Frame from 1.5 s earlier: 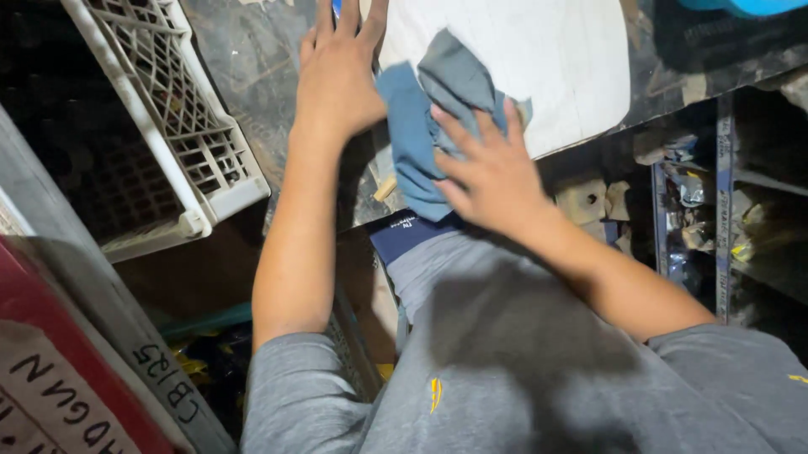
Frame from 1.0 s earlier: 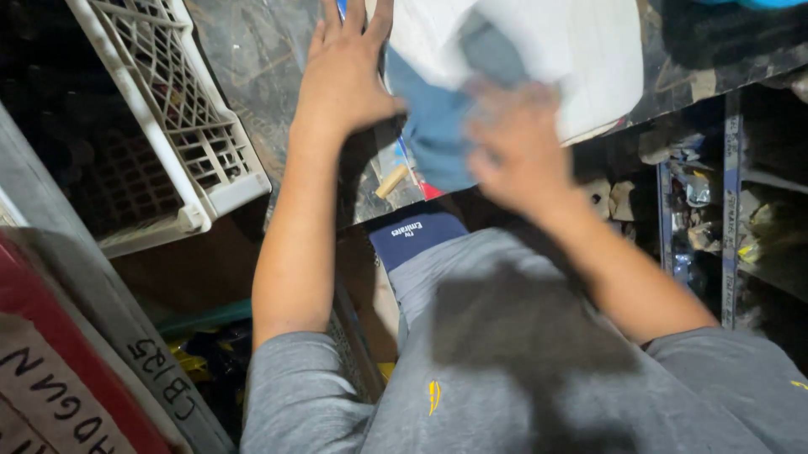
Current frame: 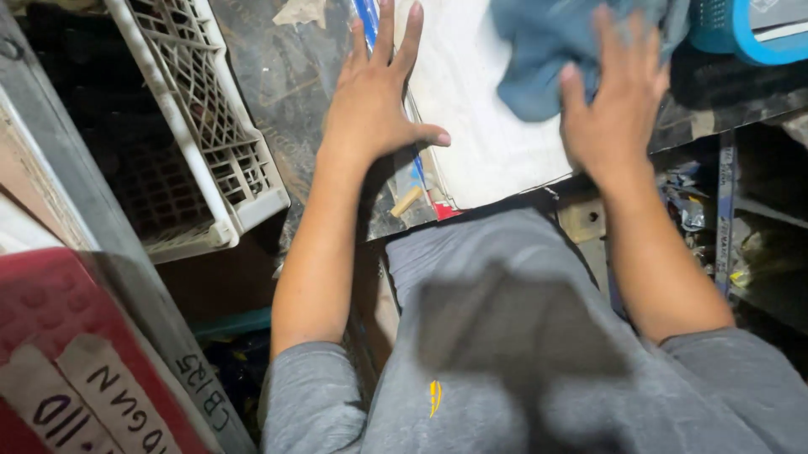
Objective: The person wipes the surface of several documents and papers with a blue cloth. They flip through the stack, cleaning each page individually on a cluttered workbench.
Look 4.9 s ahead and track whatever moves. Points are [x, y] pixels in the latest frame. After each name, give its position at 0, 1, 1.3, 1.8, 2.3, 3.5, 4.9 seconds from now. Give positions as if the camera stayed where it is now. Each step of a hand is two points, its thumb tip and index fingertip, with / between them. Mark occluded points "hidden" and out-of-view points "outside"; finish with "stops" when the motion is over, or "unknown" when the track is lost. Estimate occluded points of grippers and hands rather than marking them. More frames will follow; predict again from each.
blue cloth: [568, 44] [570, 37] [459, 122] [482, 102] [508, 71] [511, 87] [541, 61]
Anti-Stick gasket package with white back: [518, 57] [518, 57] [518, 57] [518, 57] [514, 104] [524, 148] [519, 77]
left hand: [439, 147]/[415, 12] [420, 146]/[413, 15] [407, 122]/[415, 31] [403, 127]/[387, 33] [422, 97]/[403, 32] [423, 88]/[444, 64] [451, 118]/[443, 62]
right hand: [548, 85]/[574, 30] [531, 108]/[539, 71] [479, 216]/[442, 143] [534, 163]/[501, 140] [530, 136]/[530, 136] [534, 160]/[542, 104] [505, 124]/[520, 70]

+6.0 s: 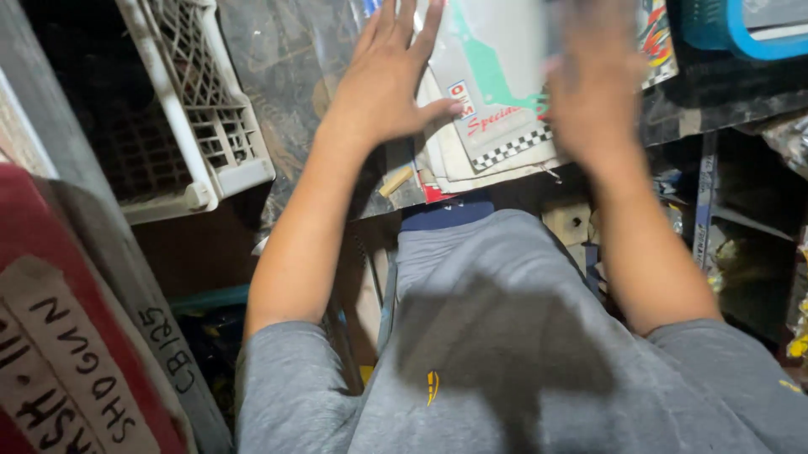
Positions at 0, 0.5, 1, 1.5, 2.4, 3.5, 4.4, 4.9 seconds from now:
blue cloth: [562, 38] [488, 53] [488, 82] [482, 74] [582, 61] [516, 21] [535, 6] [472, 31]
Anti-Stick gasket package with white back: [524, 38] [550, 7] [543, 14] [536, 37] [528, 39] [542, 39] [532, 54] [557, 52]
left hand: [456, 108]/outside [447, 120]/outside [450, 114]/outside [449, 112]/[427, 8] [439, 48]/[406, 22] [449, 123]/outside [451, 121]/outside [448, 114]/[427, 2]
right hand: [552, 70]/[559, 11] [472, 134]/[472, 76] [468, 160]/[470, 98] [480, 135]/[470, 81] [577, 86]/[596, 30] [527, 94]/[511, 46] [522, 15]/outside [452, 84]/[443, 33]

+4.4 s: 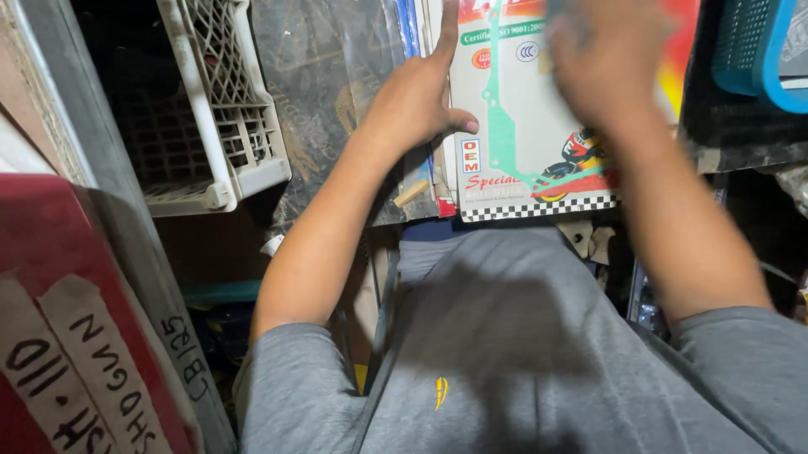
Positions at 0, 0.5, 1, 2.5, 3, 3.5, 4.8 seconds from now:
blue cloth: [566, 28] [499, 46] hidden [480, 16] [497, 38] outside [600, 5]
Anti-Stick gasket package with white back: [555, 76] [582, 77] [558, 74] [571, 68] [568, 66] stops
left hand: [464, 133]/outside [462, 126]/[454, 10] [471, 128]/[445, 4] [469, 137]/[441, 26] [469, 139]/[443, 41] [466, 140]/[434, 18] [460, 154]/[438, 32]
right hand: [551, 35]/[550, 4] [472, 97]/[468, 45] unknown

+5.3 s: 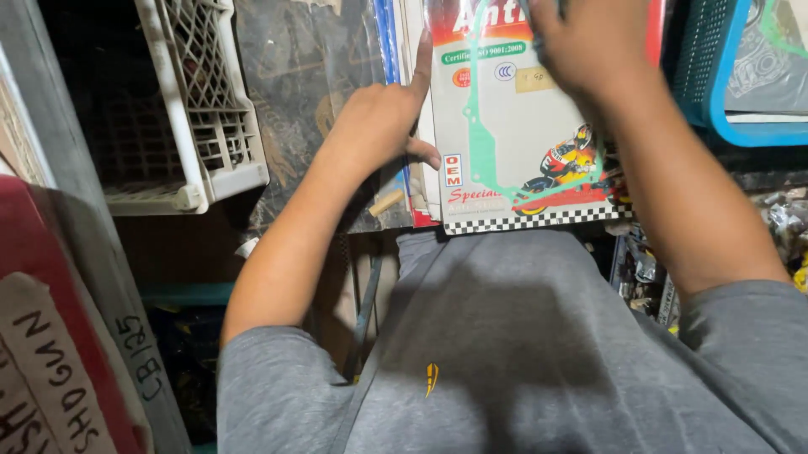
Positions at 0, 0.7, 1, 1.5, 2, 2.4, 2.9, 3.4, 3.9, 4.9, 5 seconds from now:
blue cloth: [540, 32] [459, 97] [528, 14] [494, 61] [497, 43] [490, 18] outside [510, 14] [483, 46] [579, 4] outside
Anti-Stick gasket package with white back: [537, 78] [536, 69] [540, 70] [546, 71] [544, 70] [540, 54] [495, 7] [522, 17] stops
left hand: [435, 169]/[417, 37] [410, 130]/[395, 89] [432, 173]/[451, 46] [434, 156]/[416, 86] [445, 149]/[443, 118] [436, 112]/[445, 78] [433, 104]/[440, 46] [434, 110]/[450, 61] [429, 135]/[422, 74] [436, 143]/[442, 46] [438, 142]/[444, 46]
right hand: [529, 10]/outside [481, 158]/[456, 109] [510, 88]/[514, 18] [493, 137]/[478, 76] [496, 115]/[493, 56] [507, 100]/[488, 45] [551, 66]/outside [531, 89]/[530, 29] [517, 99]/[503, 48] [556, 73]/[565, 12] [568, 54]/outside

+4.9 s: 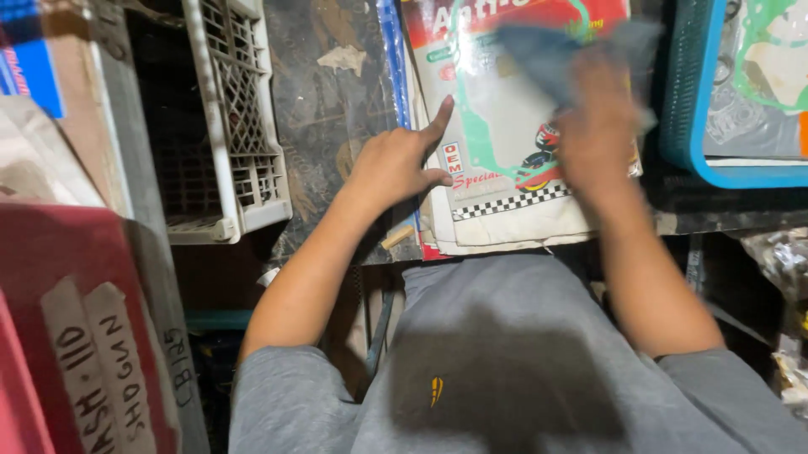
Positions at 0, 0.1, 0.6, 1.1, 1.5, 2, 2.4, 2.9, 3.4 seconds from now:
blue cloth: [574, 63] [615, 45] [614, 39] [455, 64] outside outside [459, 84] [422, 95] [521, 49]
Anti-Stick gasket package with white back: [520, 76] [522, 73] [526, 70] [530, 69] [524, 64] [529, 69] [521, 97] [522, 96] [470, 102]
left hand: [444, 182]/[450, 97] [445, 181]/[452, 97] [446, 183]/[454, 96] [442, 182]/[414, 88] [442, 185]/[415, 101] [441, 169]/[418, 101] [418, 129]/[410, 133] [426, 142]/[415, 144] [378, 89]/[390, 82]
right hand: [556, 122]/[562, 70] [566, 106]/[594, 56] [548, 98]/[579, 54] [458, 116]/[456, 90] [481, 66]/[494, 11] [487, 82]/[501, 26] [459, 169]/[457, 114] [454, 142]/[437, 103] [545, 107]/[537, 64]

